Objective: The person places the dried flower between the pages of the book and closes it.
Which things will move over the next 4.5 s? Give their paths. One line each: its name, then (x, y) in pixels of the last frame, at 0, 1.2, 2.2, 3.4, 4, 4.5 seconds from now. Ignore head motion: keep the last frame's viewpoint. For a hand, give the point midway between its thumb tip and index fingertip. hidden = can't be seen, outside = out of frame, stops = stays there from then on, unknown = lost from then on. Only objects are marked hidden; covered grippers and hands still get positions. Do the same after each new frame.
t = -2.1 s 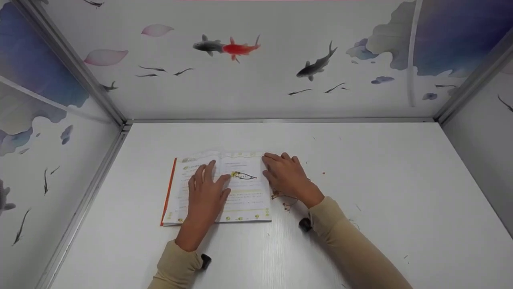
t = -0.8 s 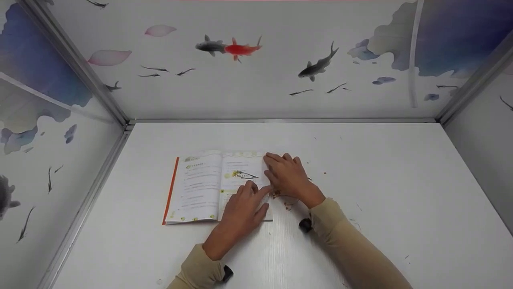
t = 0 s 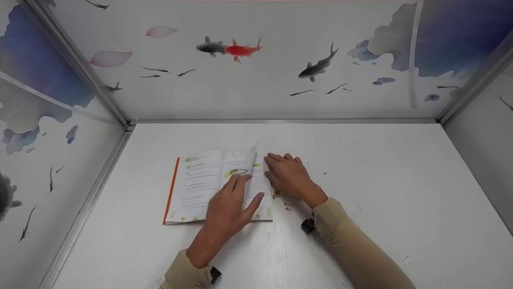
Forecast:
left hand: (260, 186) (194, 192) (223, 189) (231, 189) stops
right hand: (270, 166) (269, 166) (270, 167) (294, 176) (309, 202) (310, 199)

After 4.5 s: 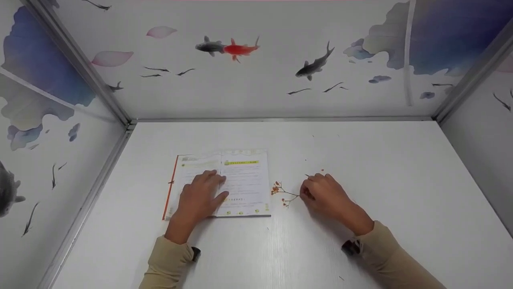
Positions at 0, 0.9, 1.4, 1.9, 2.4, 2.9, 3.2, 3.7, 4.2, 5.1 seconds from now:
dried sprig with orange buds: (284, 193) (278, 180) (256, 172) (243, 169) stops
right hand: (308, 195) (303, 185) (280, 178) (265, 175) (260, 176) (265, 162) (267, 161) stops

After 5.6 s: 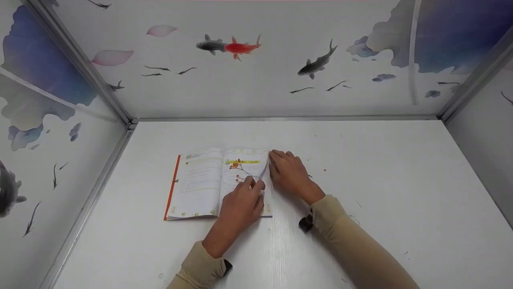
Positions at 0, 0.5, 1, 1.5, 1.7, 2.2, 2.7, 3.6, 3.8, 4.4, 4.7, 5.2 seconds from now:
dried sprig with orange buds: (241, 170) (239, 168) (229, 166) hidden hidden hidden hidden hidden hidden hidden hidden hidden
left hand: (266, 192) (259, 186) (248, 181) (229, 178) (215, 178) (190, 184) (186, 192) (210, 188) (217, 184) (227, 186) stops
right hand: (274, 159) (269, 161) (268, 162) (268, 162) (268, 163) (268, 162) (268, 162) (268, 163) (268, 163) (274, 158) (290, 160) (310, 189)

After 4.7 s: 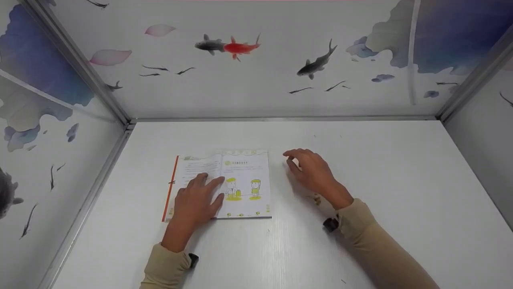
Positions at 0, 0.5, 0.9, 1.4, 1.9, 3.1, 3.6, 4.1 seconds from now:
small yellow-green dried flower: (317, 200) (317, 200) (313, 198) hidden hidden hidden hidden (257, 181)
right hand: (290, 161) (310, 190) (316, 201) (318, 199) (319, 196) (322, 194) (298, 183) (262, 179)

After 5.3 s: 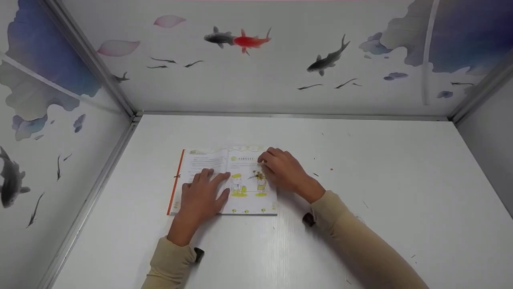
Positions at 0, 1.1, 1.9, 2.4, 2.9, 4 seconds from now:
book with orange cover: (225, 181) (225, 181) (226, 180) (228, 179) (229, 175) (247, 174)
left hand: (233, 182) (233, 181) (200, 187) (202, 181) (209, 176) (271, 189)
right hand: (265, 166) (274, 160) stops

